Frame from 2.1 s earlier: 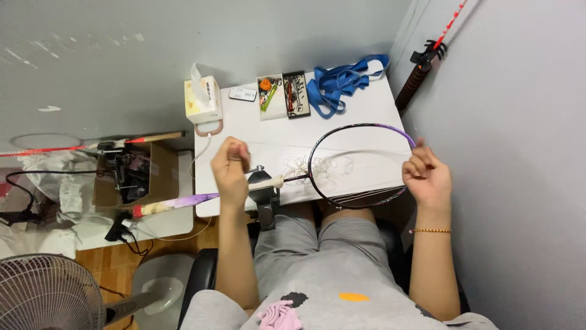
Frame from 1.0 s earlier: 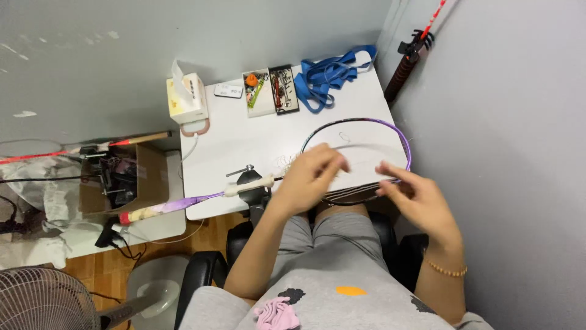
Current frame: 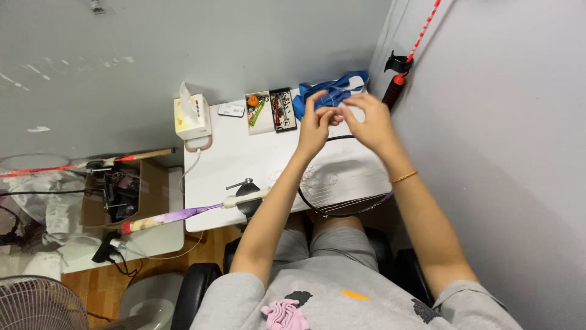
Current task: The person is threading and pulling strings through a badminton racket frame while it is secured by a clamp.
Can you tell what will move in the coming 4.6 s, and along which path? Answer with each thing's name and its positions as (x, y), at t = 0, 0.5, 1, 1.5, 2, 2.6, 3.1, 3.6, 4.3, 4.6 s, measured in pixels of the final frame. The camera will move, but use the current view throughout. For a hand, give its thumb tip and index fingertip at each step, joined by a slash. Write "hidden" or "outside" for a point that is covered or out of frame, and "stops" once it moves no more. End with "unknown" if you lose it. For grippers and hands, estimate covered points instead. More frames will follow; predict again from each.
thin white racket string: (337, 110) (343, 164) (345, 172) (355, 174) (320, 190) (272, 174) (283, 182) (280, 180) (389, 87) (379, 117)
left hand: (330, 110)/(327, 92) (307, 141)/(304, 124) (300, 186)/(303, 167) (195, 135)/(187, 126) (290, 186)/(305, 164) (202, 139)/(203, 116) (251, 170)/(255, 166) (257, 176)/(264, 151) (355, 74)/(361, 87) (392, 82)/(395, 87)
right hand: (343, 108)/(346, 100) (409, 100)/(399, 105) (410, 162)/(408, 161) (430, 150)/(430, 153) (524, 113)/(507, 115) (522, 100)/(509, 98) (497, 61)/(483, 69) (484, 49)/(474, 58) (430, 57)/(446, 55) (375, 146)/(371, 151)

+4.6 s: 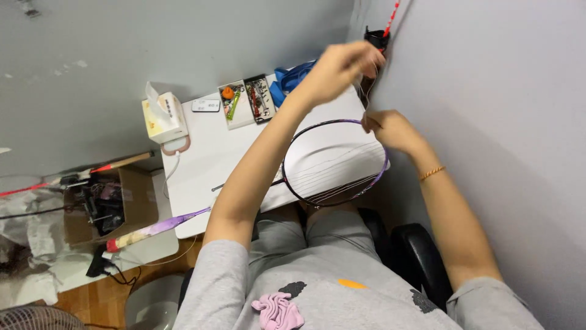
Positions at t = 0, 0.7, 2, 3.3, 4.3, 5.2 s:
thin white racket string: (366, 96) (403, 99) (296, 72) (299, 32) (317, 69) (359, 112)
left hand: (374, 57)/(379, 62) (265, 161)/(270, 162) (189, 17)/(179, 18) outside/(175, 4) outside/(257, 12) (351, 80)/(358, 84)
right hand: (366, 127)/(363, 132) (405, 114)/(405, 117) (395, 69)/(392, 67) (423, 77)/(412, 80) (378, 111)/(368, 111) (379, 119)/(379, 131)

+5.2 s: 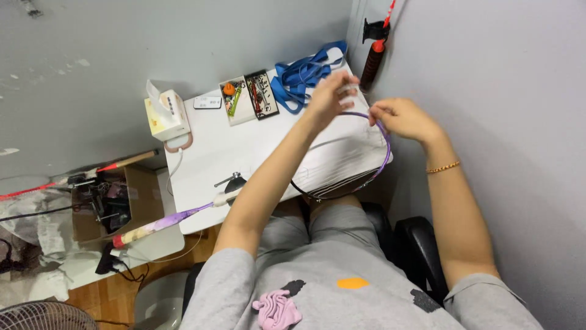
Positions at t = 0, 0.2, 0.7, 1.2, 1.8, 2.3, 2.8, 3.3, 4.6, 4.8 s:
thin white racket string: (353, 105) (355, 90) (365, 116) (309, 51) (339, 126) (343, 121) stops
left hand: (343, 73)/(350, 77) (310, 50)/(318, 60) (349, 137)/(352, 105) (279, 18)/(286, 31) (276, 186)/(291, 152) (186, 131)/(184, 121) (264, 174)/(268, 167) (170, 137)/(172, 133) (163, 118)/(168, 115) (201, 112)/(199, 104)
right hand: (372, 111)/(373, 124) (393, 89)/(386, 97) (394, 21)/(390, 31) (382, 102)/(373, 104) (389, 73)/(389, 91) (392, 73)/(392, 92) (376, 73)/(378, 92) (379, 76)/(381, 94) (377, 74)/(379, 93) (382, 77)/(384, 90)

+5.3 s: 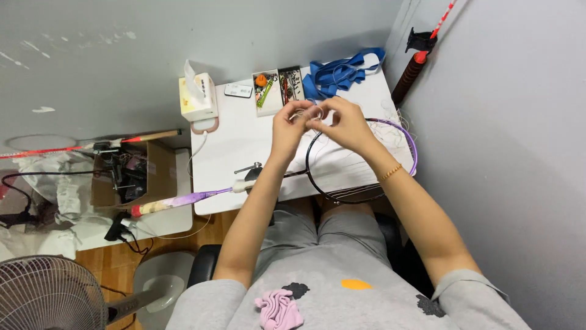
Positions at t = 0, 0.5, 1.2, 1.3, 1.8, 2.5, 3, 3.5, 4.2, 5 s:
thin white racket string: (313, 114) (346, 84) (307, 105) (309, 104) (295, 108) (292, 106) (287, 116) (320, 78) (301, 73) (355, 116)
left hand: (312, 111)/(311, 105) (243, 111)/(244, 106) (309, 112)/(312, 101) (303, 104)/(308, 88) (285, 113)/(292, 87) (273, 112)/(283, 106) (283, 123)/(286, 109) (231, 129)/(233, 124) (231, 82)/(244, 85) (110, 160)/(103, 153)
right hand: (310, 125)/(315, 114) (390, 67)/(398, 66) (320, 80)/(321, 84) (315, 80)/(314, 88) (291, 118)/(292, 104) (296, 111)/(295, 99) (289, 120)/(293, 117) (327, 74)/(325, 82) (312, 73)/(310, 85) (448, 35)/(445, 49)

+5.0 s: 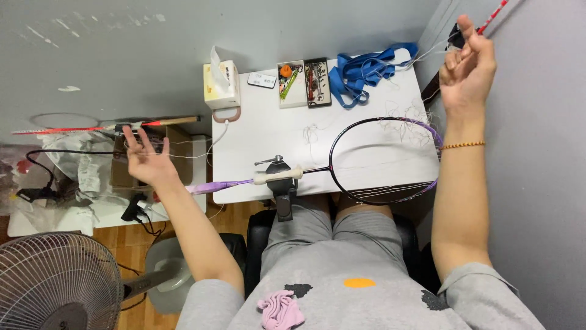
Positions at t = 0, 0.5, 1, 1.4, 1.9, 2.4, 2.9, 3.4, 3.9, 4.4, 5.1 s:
thin white racket string: (375, 115) (405, 123) (316, 139) (325, 135) (377, 55) (405, 134) (402, 143) (399, 141) (397, 140) (408, 147) (413, 136)
left hand: (132, 147)/(126, 140) (142, 131)/(147, 124) (254, 122)/(264, 128) (414, 143)/(419, 131) outside/(319, 1) (437, 153)/(447, 128) (407, 91)/(412, 98) (317, 163)/(321, 155) (217, 85)/(220, 87) (424, 137)/(429, 130) (332, 20)/(338, 15)
right hand: (478, 36)/(474, 50) (411, 47)/(402, 51) (429, 133)/(450, 134) (486, 24)/(473, 27) (416, 123)/(418, 108) (464, 70)/(454, 79) (418, 131)/(420, 130) (433, 114)/(426, 127) (497, 86)/(489, 90) (378, 58)/(370, 61) (437, 126)/(434, 133)

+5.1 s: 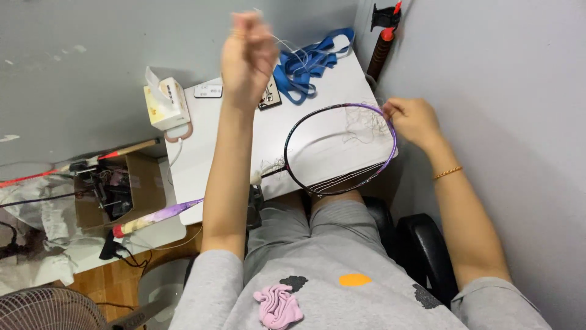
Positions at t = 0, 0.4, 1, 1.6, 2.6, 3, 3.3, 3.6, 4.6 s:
left hand: (251, 22)/(254, 17) (289, 171)/(284, 137) (142, 120)/(142, 116) (327, 150)/(340, 117) (241, 57)/(248, 20) (284, 169)/(284, 150) (262, 148)/(266, 149) (143, 118)/(148, 114) (158, 100)/(159, 97)
right hand: (386, 106)/(385, 113) (388, 104)/(388, 113) (390, 101)/(389, 111) (359, 66)/(342, 74) (394, 86)/(395, 99) (397, 88)/(400, 102) (392, 92)/(395, 105) (399, 85)/(402, 99) (427, 63)/(416, 78)

